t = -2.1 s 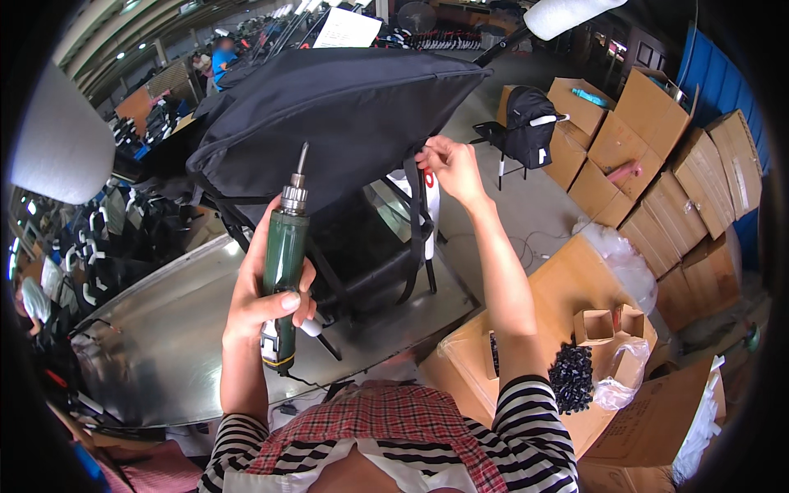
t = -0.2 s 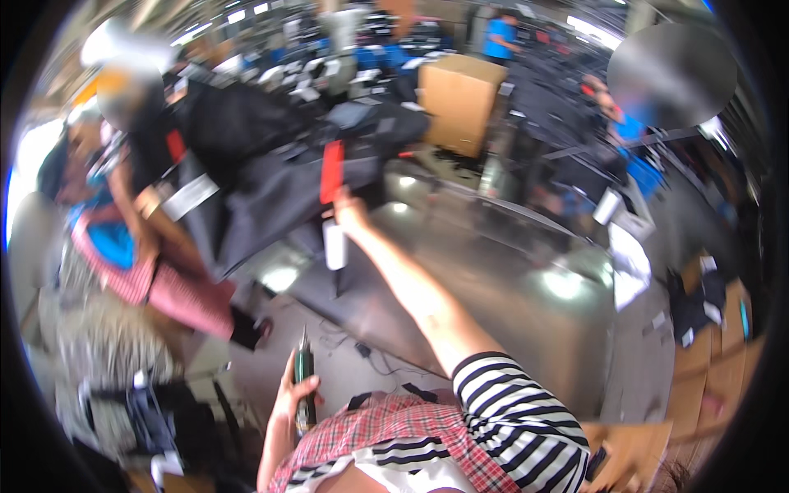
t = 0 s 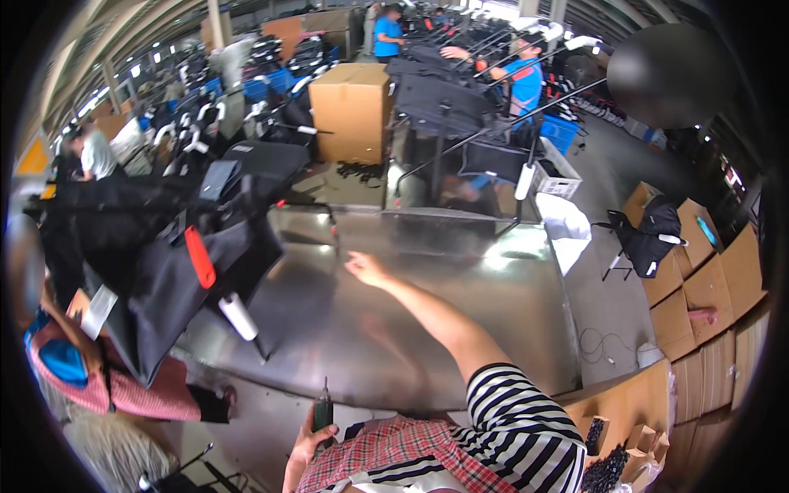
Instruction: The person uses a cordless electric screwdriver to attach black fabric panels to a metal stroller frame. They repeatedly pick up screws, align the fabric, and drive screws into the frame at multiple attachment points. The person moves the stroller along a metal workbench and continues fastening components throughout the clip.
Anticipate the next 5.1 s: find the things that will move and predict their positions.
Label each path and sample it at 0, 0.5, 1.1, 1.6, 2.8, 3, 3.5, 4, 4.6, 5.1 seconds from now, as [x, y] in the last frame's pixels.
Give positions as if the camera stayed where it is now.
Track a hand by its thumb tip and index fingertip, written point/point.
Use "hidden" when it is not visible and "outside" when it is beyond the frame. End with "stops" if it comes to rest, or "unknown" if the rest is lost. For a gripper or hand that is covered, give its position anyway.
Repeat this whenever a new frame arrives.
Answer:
green electric screwdriver: [323, 417] [371, 387] [381, 415] [382, 447] [440, 456] [438, 455] [429, 451] [443, 455] [391, 452] [381, 437]
black fabric stroller frame: [456, 117] [461, 120] [467, 213] [500, 288] [501, 262] stops
screw with black washer: hidden hidden hidden hidden hidden hidden hidden [559, 378] [475, 374] [470, 374]
left hand: [327, 429]/[310, 403] [385, 392]/[366, 378] [391, 433]/[385, 404] [389, 467]/[387, 437] [448, 466]/[438, 449] [446, 464]/[436, 447] [438, 460]/[431, 443] outside/[461, 420] outside/[417, 412] [367, 480]/[417, 407]
right hand: [337, 260]/[340, 250] [539, 132]/[528, 144] [452, 282]/[457, 276] [460, 399]/[481, 387] [580, 427]/[581, 426] [579, 427]/[580, 426] [579, 426]/[579, 426] [565, 384]/[563, 380] [483, 376]/[481, 368] [478, 374]/[475, 370]

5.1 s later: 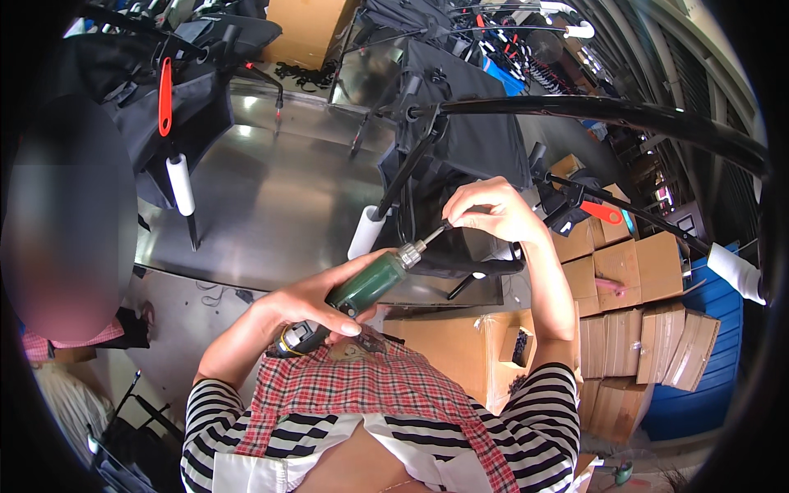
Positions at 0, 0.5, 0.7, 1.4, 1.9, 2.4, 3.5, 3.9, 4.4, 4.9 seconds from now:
green electric screwdriver: [365, 287] [362, 276] [350, 269] [320, 230] [314, 186] [359, 174] [345, 250] [351, 234] [346, 205] [360, 217]
black fabric stroller frame: [456, 154] [456, 154] [456, 154] [456, 149] [445, 120] [445, 120] [464, 235] [465, 240] [490, 227] [517, 211]
screw with black washer: [448, 224] [440, 227] [429, 223] [389, 167] [356, 106] [394, 84] [353, 84] [393, 70] [387, 63] [413, 75]
left hand: [361, 337]/[394, 258] [358, 328]/[387, 244] [339, 316]/[381, 246] [304, 282]/[349, 200] [310, 223]/[338, 153] [365, 214]/[369, 137] [376, 297]/[354, 196] [362, 283]/[365, 194] [356, 247]/[361, 169] [367, 273]/[373, 166]
right hand: [454, 225]/[453, 220] [444, 228]/[445, 223] [435, 224]/[435, 220] [422, 87]/[425, 72] [450, 213]/[451, 200] [441, 107]/[441, 104] [470, 349]/[474, 276] [463, 218]/[493, 191] [571, 132]/[567, 133] [612, 121]/[612, 122]

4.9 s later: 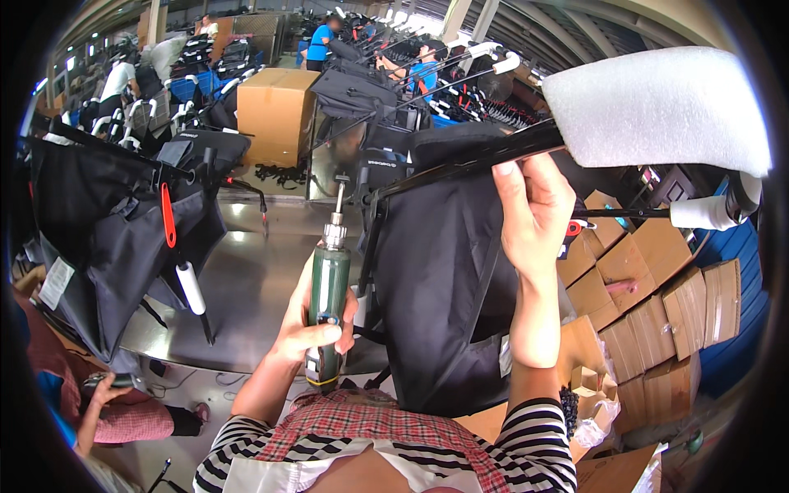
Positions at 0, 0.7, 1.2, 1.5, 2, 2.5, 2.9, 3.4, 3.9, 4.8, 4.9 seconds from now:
green electric screwdriver: [328, 293] [375, 327] [407, 325] [411, 326] [424, 331] [425, 386] [402, 366] [421, 372] [431, 374] [415, 385] [410, 385]
black fabric stroller frame: [450, 259] [460, 276] [467, 281] [472, 280] [472, 281] [445, 282] stops
screw with black washer: [341, 180] [439, 191] [468, 187] [466, 184] [470, 180] hidden hidden hidden hidden hidden hidden
screw with black washer: hidden hidden hidden hidden hidden hidden hidden hidden [564, 308] [513, 308] [512, 308]
left hand: [338, 331]/[333, 254] [392, 402]/[378, 255] [438, 389]/[408, 253] [444, 391]/[413, 254] [447, 388]/[428, 256] [409, 448]/[433, 313] [373, 433]/[424, 356] [417, 428]/[424, 370] [431, 432]/[427, 317] [404, 449]/[439, 332] [392, 449]/[437, 332]
right hand: [486, 162]/[490, 161] [467, 175]/[466, 143] [485, 188]/[471, 150] [480, 189]/[468, 152] [480, 184]/[470, 149] [569, 270]/[568, 263] [530, 372]/[531, 370] [519, 366]/[519, 365] [564, 317]/[563, 315] [519, 306]/[516, 300] [519, 308]/[514, 301]

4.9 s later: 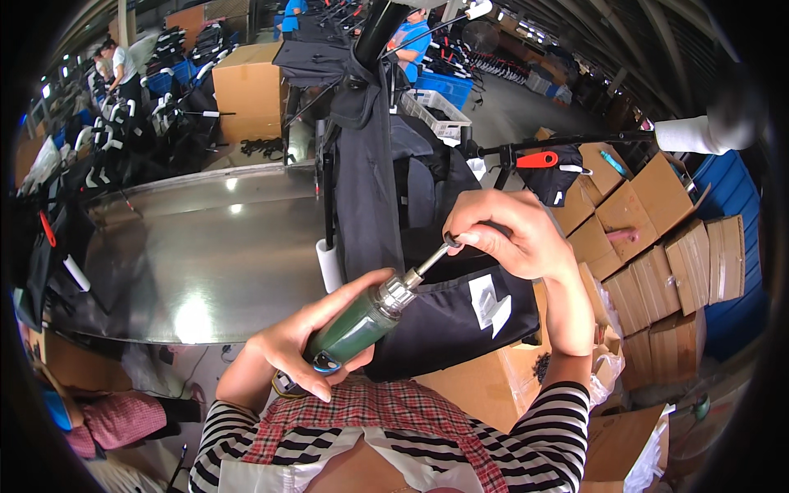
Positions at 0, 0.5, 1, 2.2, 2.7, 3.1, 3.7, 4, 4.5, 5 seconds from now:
green electric screwdriver: [350, 333] [255, 253] [245, 240] [260, 177] [295, 148] [296, 149] [319, 247] [327, 246] [341, 245] [278, 296]
black fabric stroller frame: [413, 222] [413, 222] [413, 222] [413, 218] [422, 219] [414, 212] [417, 217] [418, 217] [419, 214] [430, 208]
screw with black washer: [452, 240] [275, 71] [257, 89] [240, 29] [261, 17] [277, 9] [342, 122] [341, 122] [346, 113] hidden
left hand: [329, 403]/[383, 274] [243, 339]/[263, 190] [236, 297]/[242, 168] [280, 195]/[243, 121] [327, 158]/[260, 83] [334, 165]/[259, 87] [358, 301]/[306, 185] [368, 292]/[309, 185] [376, 280]/[325, 181] [276, 317]/[280, 251]
right hand: [459, 240]/[455, 232] [321, 320]/[298, 272] [317, 185]/[315, 177] [357, 118]/[365, 111] [369, 131]/[378, 122] [346, 115]/[345, 81] [355, 120]/[348, 88] [355, 122]/[348, 89] [357, 116]/[349, 93] [515, 137]/[521, 117]

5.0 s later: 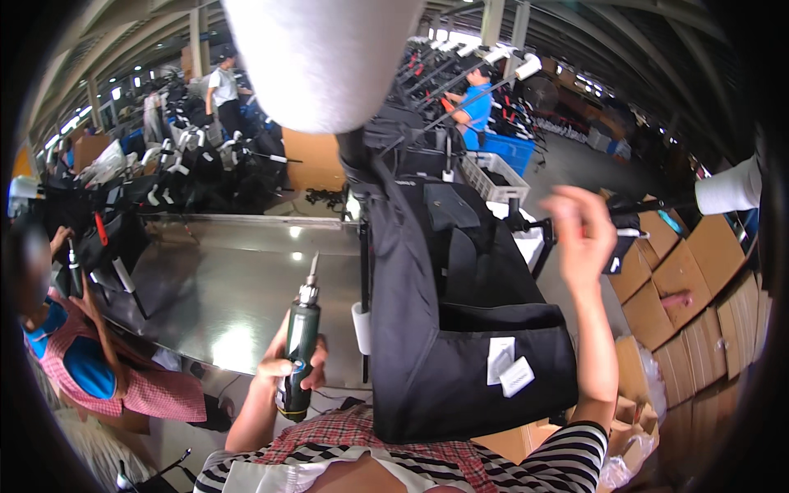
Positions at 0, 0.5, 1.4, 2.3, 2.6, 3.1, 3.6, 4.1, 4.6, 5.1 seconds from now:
green electric screwdriver: [300, 348] [300, 392] [268, 395] [304, 378] [344, 360] [350, 353] [344, 363] [323, 405] [350, 406] [366, 411]
black fabric stroller frame: [456, 290] [409, 286] [212, 254] [186, 222] [175, 234] stops
black fabric stroller frame: [407, 136] [407, 136] [407, 136] [407, 136] [407, 136] [396, 134] [409, 161] [417, 190] [403, 229] [444, 248]
left hand: [292, 366]/[311, 309] [315, 395]/[309, 373] [273, 407]/[266, 392] [313, 372]/[306, 367] [348, 351]/[341, 350] [363, 344]/[351, 346] [356, 369]/[349, 355] [328, 416]/[333, 400] [354, 419]/[355, 395] [373, 422]/[373, 399]
right hand: [550, 217]/[557, 195] [490, 226]/[509, 203] [257, 191]/[265, 149] [265, 241]/[256, 214] [431, 199]/[437, 202] [459, 140]/[457, 150] [411, 180]/[423, 189] [415, 256]/[428, 257] [422, 317]/[426, 305] [435, 347]/[445, 337]

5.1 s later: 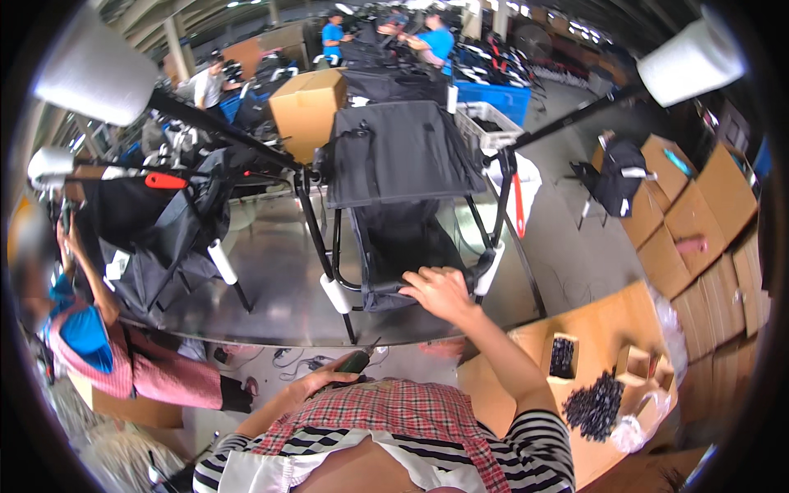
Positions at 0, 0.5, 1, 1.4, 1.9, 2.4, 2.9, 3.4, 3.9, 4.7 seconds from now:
green electric screwdriver: [350, 366] [348, 368] [362, 376] [370, 368] [337, 331] [297, 319] [268, 310] [263, 272] [286, 248] [273, 266]
black fabric stroller frame: [404, 191] [403, 191] [403, 191] [403, 191] [403, 191] [403, 191] [386, 178] [330, 168] [330, 168] [305, 154]
screw with black washer: hidden hidden hidden [543, 289] [390, 251] [350, 249] [303, 248] [289, 210] [298, 176] [258, 178]
left hand: [355, 377]/[359, 355] [349, 369]/[352, 370] [364, 376]/[365, 371] [369, 385]/[373, 348] [338, 379]/[349, 293] [275, 353]/[325, 287] [239, 336]/[294, 284] [240, 296]/[285, 247] [273, 272]/[303, 220] [267, 294]/[277, 231]
right hand: [401, 291]/[411, 279] [525, 318]/[529, 310] [553, 338]/[557, 339] [546, 290]/[544, 290] [395, 240]/[390, 242] [350, 245]/[352, 247] [360, 158]/[351, 136] [357, 203]/[363, 201] [351, 203]/[352, 197] [364, 98]/[358, 30]

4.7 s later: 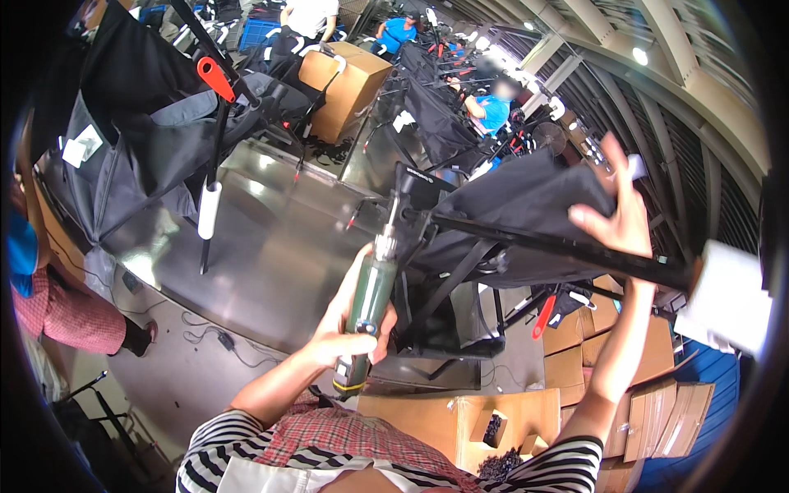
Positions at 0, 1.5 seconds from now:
green electric screwdriver: [369, 302] [360, 320]
black fabric stroller frame: [505, 234] [452, 332]
left hand: [374, 344]/[368, 252] [357, 366]/[368, 283]
right hand: [563, 221]/[586, 157] [417, 361]/[444, 326]

